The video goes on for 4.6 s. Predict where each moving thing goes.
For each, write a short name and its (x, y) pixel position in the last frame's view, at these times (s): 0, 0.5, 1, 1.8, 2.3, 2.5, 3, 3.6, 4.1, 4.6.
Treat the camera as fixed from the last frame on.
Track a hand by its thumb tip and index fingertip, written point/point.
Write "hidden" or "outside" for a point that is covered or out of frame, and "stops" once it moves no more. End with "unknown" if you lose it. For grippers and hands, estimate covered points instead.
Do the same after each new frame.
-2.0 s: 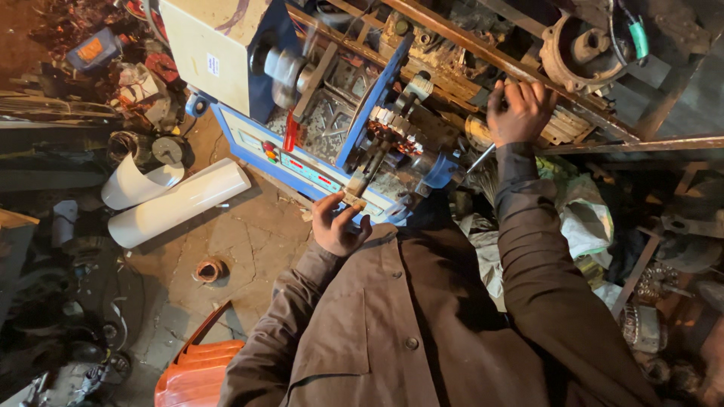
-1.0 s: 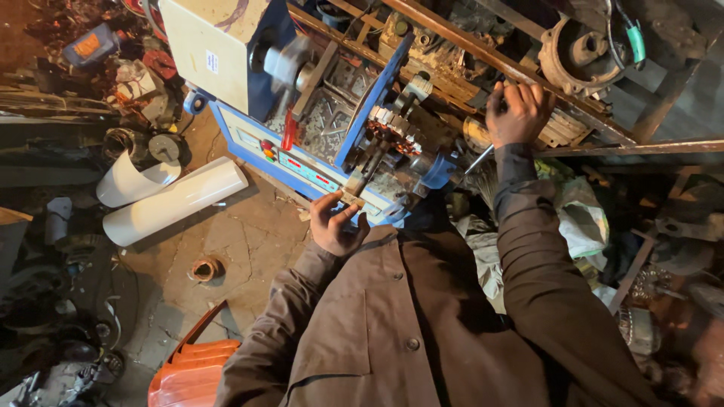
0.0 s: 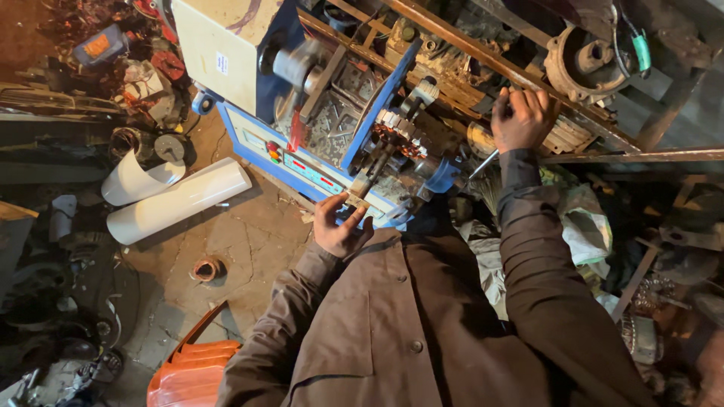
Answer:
red-handled metal lever: (498, 151) (497, 153) (498, 152) (498, 152) (499, 153) (498, 153) (498, 153) (498, 151) (497, 158) (509, 139)
metal winding arm with hub: (294, 68) (294, 68) (294, 68) (294, 68) (294, 68) (294, 68) (294, 68) (294, 68) (294, 68) (284, 81)
left hand: (367, 217)/(363, 208) (369, 218)/(362, 209) (368, 217)/(363, 209) (368, 217)/(363, 208) (369, 217)/(362, 208) (369, 218)/(362, 208) (370, 218)/(363, 208) (349, 224)/(337, 193) (286, 161)/(277, 147) (303, 109)/(275, 90)
right hand: (509, 90)/(511, 106) (509, 91)/(511, 105) (510, 92)/(512, 106) (509, 92)/(512, 106) (510, 93)/(512, 107) (510, 92)/(511, 107) (511, 93)/(512, 107) (510, 90)/(513, 106) (480, 93)/(482, 91) (398, 121)/(386, 108)

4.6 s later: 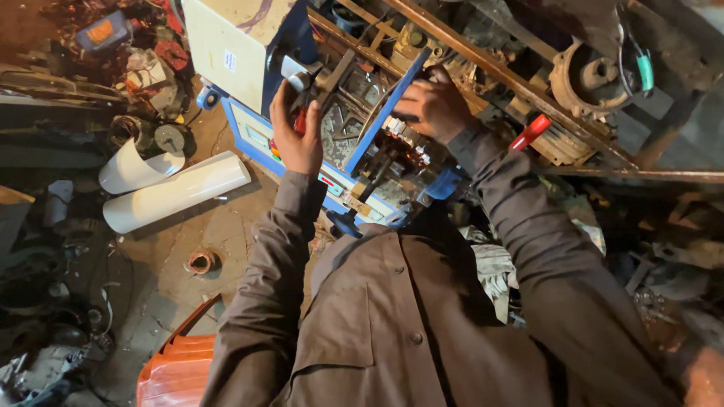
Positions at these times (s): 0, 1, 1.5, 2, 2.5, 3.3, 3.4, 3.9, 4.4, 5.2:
red-handled metal lever: (517, 145) (517, 145) (517, 145) (514, 160) (479, 200) (510, 199) stops
copper-wound stator: (405, 136) (407, 133) (406, 134) (411, 138) (408, 141) (395, 132) (395, 132) (394, 128) (394, 122) (394, 120)
left hand: (313, 103)/(286, 83) (380, 114)/(385, 98) (407, 117)/(395, 96) (411, 126)/(403, 102) (405, 126)/(382, 101) (409, 106)/(387, 98) (410, 106)/(388, 94) (409, 102)/(395, 87) (405, 101)/(395, 92) (404, 101)/(397, 93)
right hand: (406, 122)/(395, 108) (416, 102)/(398, 89) (411, 101)/(403, 91) (540, 112)/(533, 130) (459, 194)/(471, 199) (406, 140)/(407, 118) (406, 139)/(406, 117) (407, 139)/(405, 118) (406, 138)/(405, 116) (394, 132)/(401, 115)

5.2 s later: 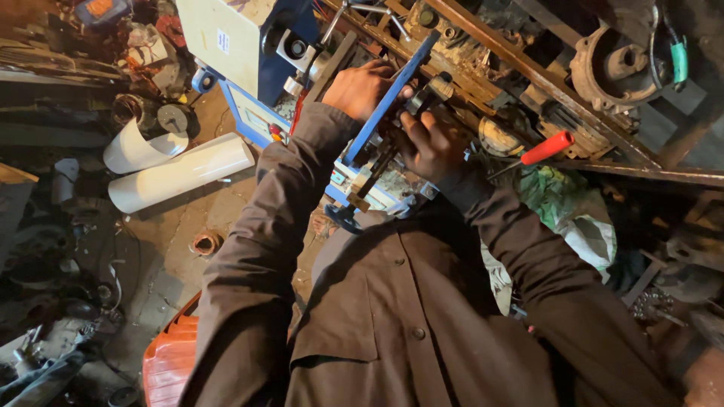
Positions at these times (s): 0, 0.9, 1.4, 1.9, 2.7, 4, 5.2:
red-handled metal lever: (527, 158) (514, 157) (510, 158) stops
copper-wound stator: (396, 116) (413, 122) (412, 131) stops
metal winding arm with hub: (297, 52) (297, 52) (314, 29) (302, 51) stops
left hand: (407, 95)/(400, 85) (396, 88)/(393, 80) (355, 20)/(347, 18) (284, 121)/(286, 115) (317, 159)/(287, 131) (365, 194)/(341, 164) (371, 188)/(345, 158)
right hand: (395, 129)/(403, 112) (527, 94)/(530, 88) (521, 99)/(525, 94) (521, 98)/(523, 99) (516, 105)/(516, 105) (520, 99)/(520, 103) (522, 96)/(524, 104)

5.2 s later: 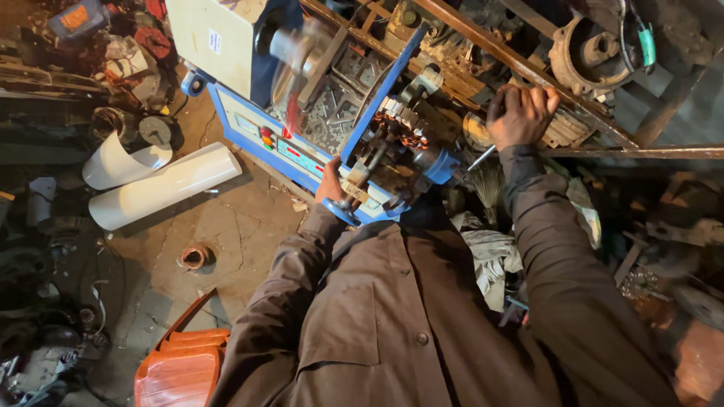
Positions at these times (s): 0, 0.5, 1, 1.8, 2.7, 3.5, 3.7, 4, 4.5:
left hand: (364, 186)/(337, 158) (347, 287)/(352, 246) outside (385, 215)/(380, 209) (372, 208)/(368, 201) stops

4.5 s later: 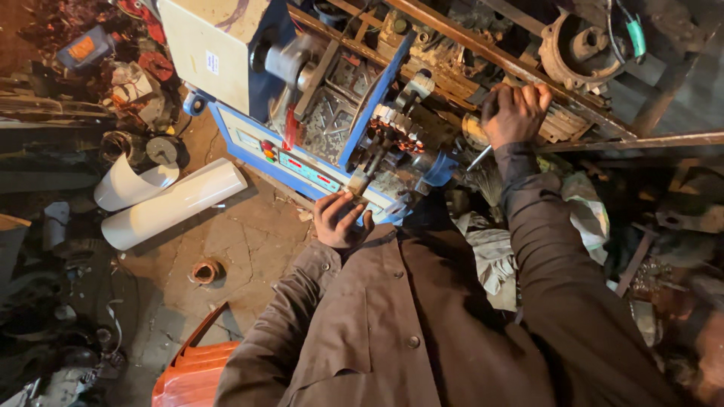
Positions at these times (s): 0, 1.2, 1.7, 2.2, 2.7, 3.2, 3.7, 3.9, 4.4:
left hand: (367, 208)/(359, 206) (368, 208)/(360, 203) (367, 207)/(360, 203) (368, 207)/(360, 203) (368, 208)/(361, 204) (425, 370)/(452, 366) (436, 361)/(456, 338) (449, 312)/(455, 285) (505, 338)/(524, 301)

